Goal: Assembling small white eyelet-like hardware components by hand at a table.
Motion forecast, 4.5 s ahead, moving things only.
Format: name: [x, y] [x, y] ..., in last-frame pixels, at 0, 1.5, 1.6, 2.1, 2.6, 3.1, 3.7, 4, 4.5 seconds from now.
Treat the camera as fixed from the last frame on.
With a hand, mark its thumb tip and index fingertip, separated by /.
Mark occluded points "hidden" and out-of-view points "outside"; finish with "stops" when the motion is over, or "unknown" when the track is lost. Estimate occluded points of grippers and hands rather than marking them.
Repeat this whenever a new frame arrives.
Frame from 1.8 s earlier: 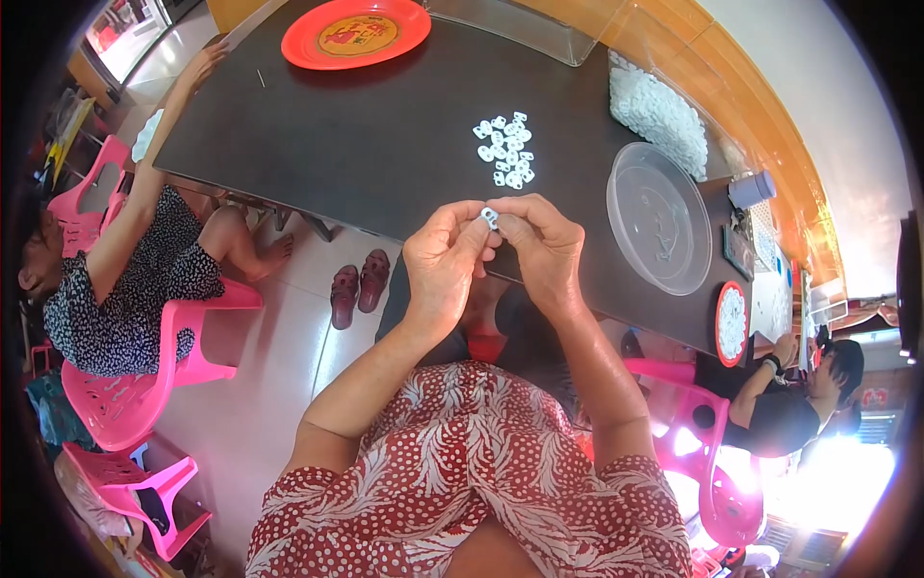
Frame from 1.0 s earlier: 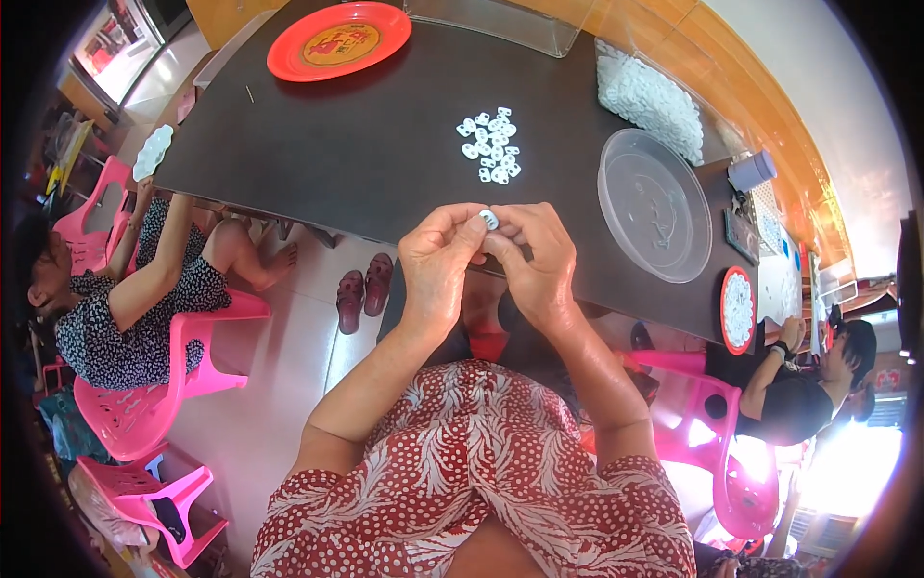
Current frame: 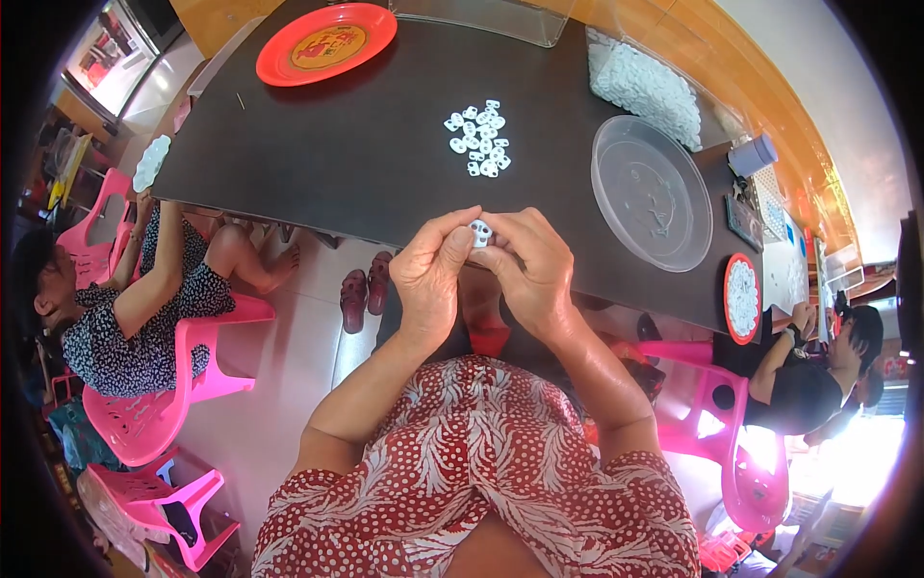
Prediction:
white heart-shaped plastic piece: [481, 233] [470, 246] [469, 243] [498, 224] [692, 42] hidden hidden hidden hidden
left hand: [469, 232]/[476, 211] [453, 241]/[466, 235] [452, 239]/[465, 234] [480, 226]/[490, 213] [453, 183]/[451, 167] [459, 173]/[458, 169] [458, 187]/[458, 176] [461, 195]/[461, 183] [455, 198]/[453, 190]
right hand: [481, 250]/[485, 219] [467, 255]/[480, 232] [466, 254]/[479, 231] [501, 233]/[505, 221] [697, 49]/[697, 37] [651, 124]/[651, 117] [668, 208]/[663, 199] [657, 227]/[656, 222] [639, 217]/[642, 215]

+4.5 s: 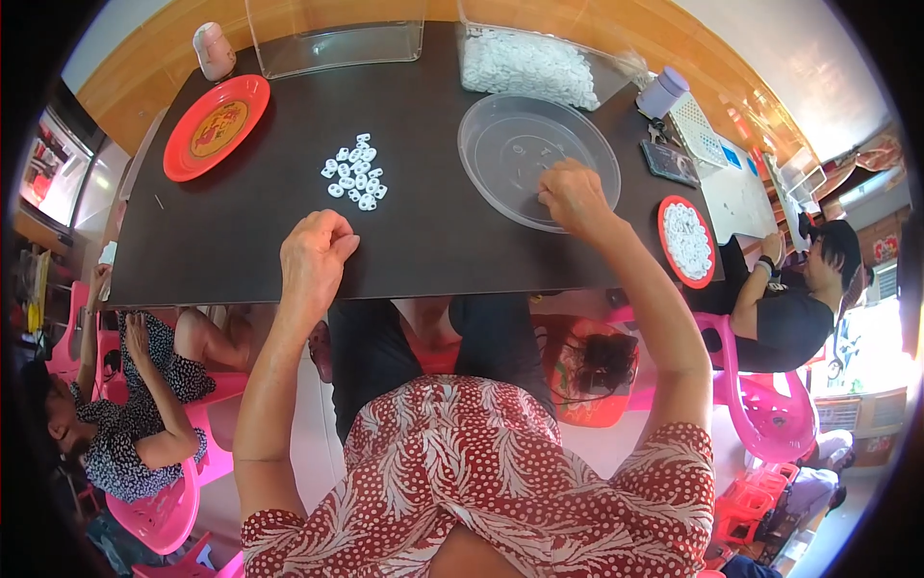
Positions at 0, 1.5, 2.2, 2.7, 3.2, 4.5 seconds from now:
small white plastic insert: hidden [398, 249] [385, 257] [370, 253] [368, 258] [328, 240]
tiny metal spring: hidden [411, 248] [391, 254] [376, 252] hidden [337, 237]
left hand: [349, 239]/[343, 233] [399, 248]/[404, 248] [387, 259]/[392, 256] [368, 254]/[372, 247] [368, 261]/[374, 255] [323, 242]/[331, 235]
right hand: [546, 196]/[548, 193] [419, 250]/[416, 233] [399, 254]/[397, 244] [388, 248]/[386, 247] [382, 256]/[385, 258] [351, 189]/[352, 184]

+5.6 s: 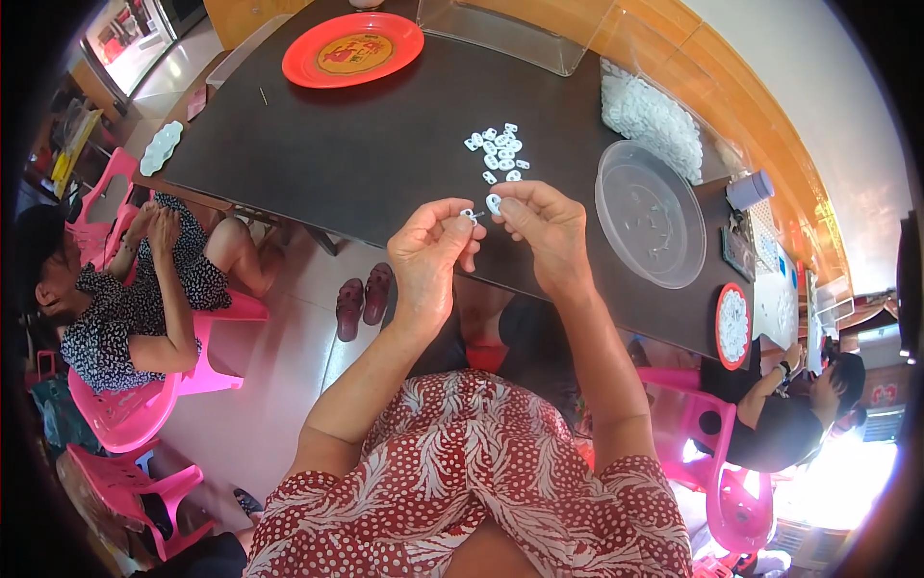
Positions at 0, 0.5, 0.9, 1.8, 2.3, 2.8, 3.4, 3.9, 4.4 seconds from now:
white heart-shaped plastic piece: [494, 204] [491, 213] [483, 214] [477, 223] [479, 224] [486, 235] [485, 249] [482, 256] [480, 261]
left hand: [467, 218]/[470, 204] [470, 225]/[471, 217] [469, 228]/[470, 221] [469, 225]/[473, 209] [469, 223]/[474, 214] [475, 233]/[483, 219] [467, 251]/[478, 237] [462, 258]/[474, 240] [463, 260]/[473, 254]
right hand: [503, 205]/[496, 193] [501, 213]/[495, 205] [497, 216]/[491, 205] [490, 230]/[484, 220] [483, 244]/[486, 219] [490, 250]/[496, 227] [480, 263]/[494, 239] [472, 268]/[490, 244] [470, 266]/[491, 248]

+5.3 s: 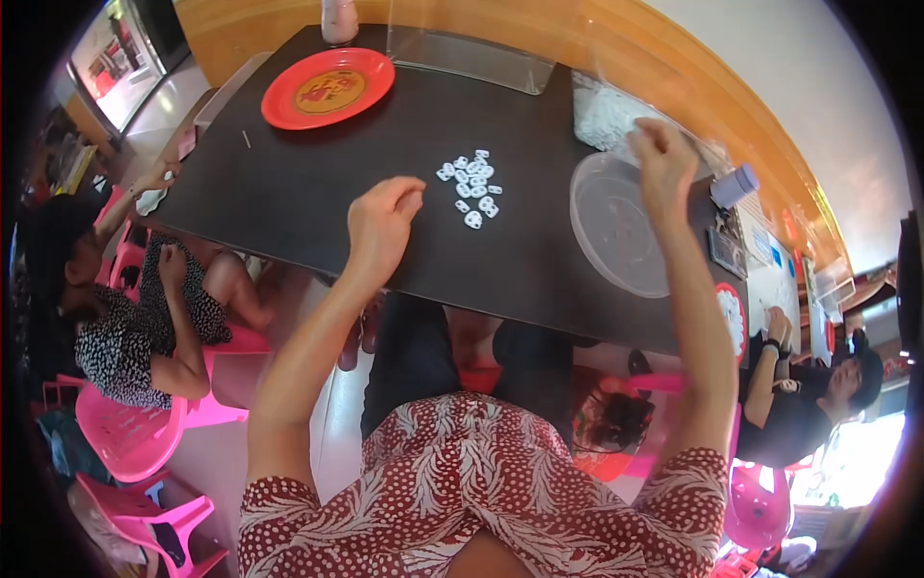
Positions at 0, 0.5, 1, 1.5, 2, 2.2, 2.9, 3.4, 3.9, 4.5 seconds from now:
small white plastic insert: hidden hidden hidden [452, 212] [456, 243] [456, 248] [444, 251] [443, 252] [449, 249] [455, 264]
left hand: [415, 201]/[420, 189] [438, 179]/[437, 169] [443, 177]/[446, 172] [444, 206]/[448, 197] [461, 246]/[461, 238] [454, 246]/[454, 242] [440, 248]/[441, 247] [442, 247]/[444, 247] [446, 246]/[449, 244] [456, 268]/[459, 259]
right hand: [626, 145]/[628, 132] [648, 111]/[652, 102] [580, 167]/[582, 160] [508, 222]/[507, 217] [468, 249]/[467, 252] [487, 249]/[486, 250] [639, 248]/[638, 243] [614, 233]/[621, 237] [616, 229]/[619, 228] [478, 267]/[477, 255]

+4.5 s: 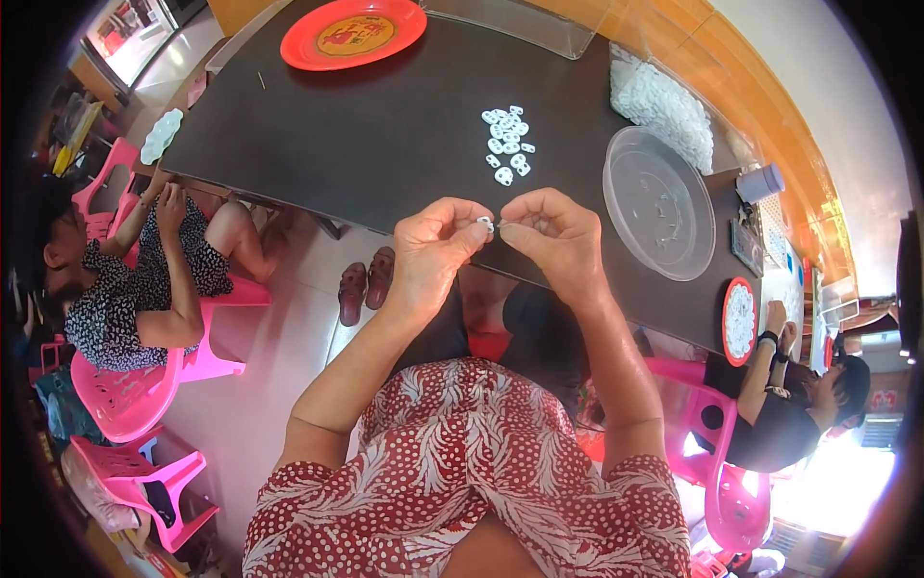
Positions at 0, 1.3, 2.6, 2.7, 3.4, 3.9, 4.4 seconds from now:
small white plastic insert: [485, 223] [478, 225] hidden hidden [458, 189] [454, 186] [470, 206]
white heart-shaped plastic piece: hidden hidden hidden hidden [471, 147] [473, 165] [495, 191]
tiny metal spring: [498, 224] [483, 223] hidden hidden [467, 186] [464, 182] [482, 201]
right hand: [509, 228]/[508, 215] [491, 227]/[492, 226] [496, 145]/[501, 143] [492, 144]/[496, 142] [477, 150]/[481, 142] [478, 171]/[481, 158] [501, 194]/[499, 180]

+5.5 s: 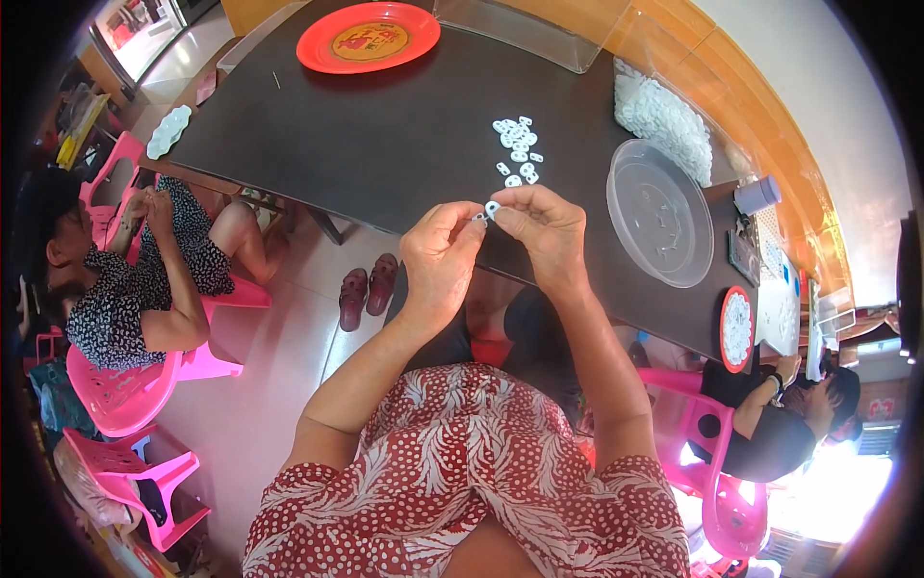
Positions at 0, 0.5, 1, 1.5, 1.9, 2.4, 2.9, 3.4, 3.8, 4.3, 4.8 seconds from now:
white heart-shaped plastic piece: [492, 208] [488, 216] [487, 216] [487, 221] [483, 224] [476, 226] [485, 233] [484, 238] [485, 236] [489, 241] [480, 247]
left hand: [479, 227]/[480, 214] [486, 221]/[486, 204] [479, 212]/[483, 200] [479, 217]/[483, 207] [472, 225]/[481, 209] [464, 224]/[473, 213] [468, 236]/[479, 224] [467, 239]/[476, 232] [469, 236]/[478, 231] [469, 248]/[476, 231] [463, 253]/[470, 237]
right hand: [499, 212]/[495, 200] [501, 221]/[495, 209] [488, 239]/[490, 207] [489, 237]/[495, 213] [483, 240]/[488, 214] [474, 244]/[485, 218] [474, 245]/[493, 225] [477, 242]/[494, 226] [478, 242]/[494, 224] [478, 247]/[498, 227] [466, 253]/[489, 235]

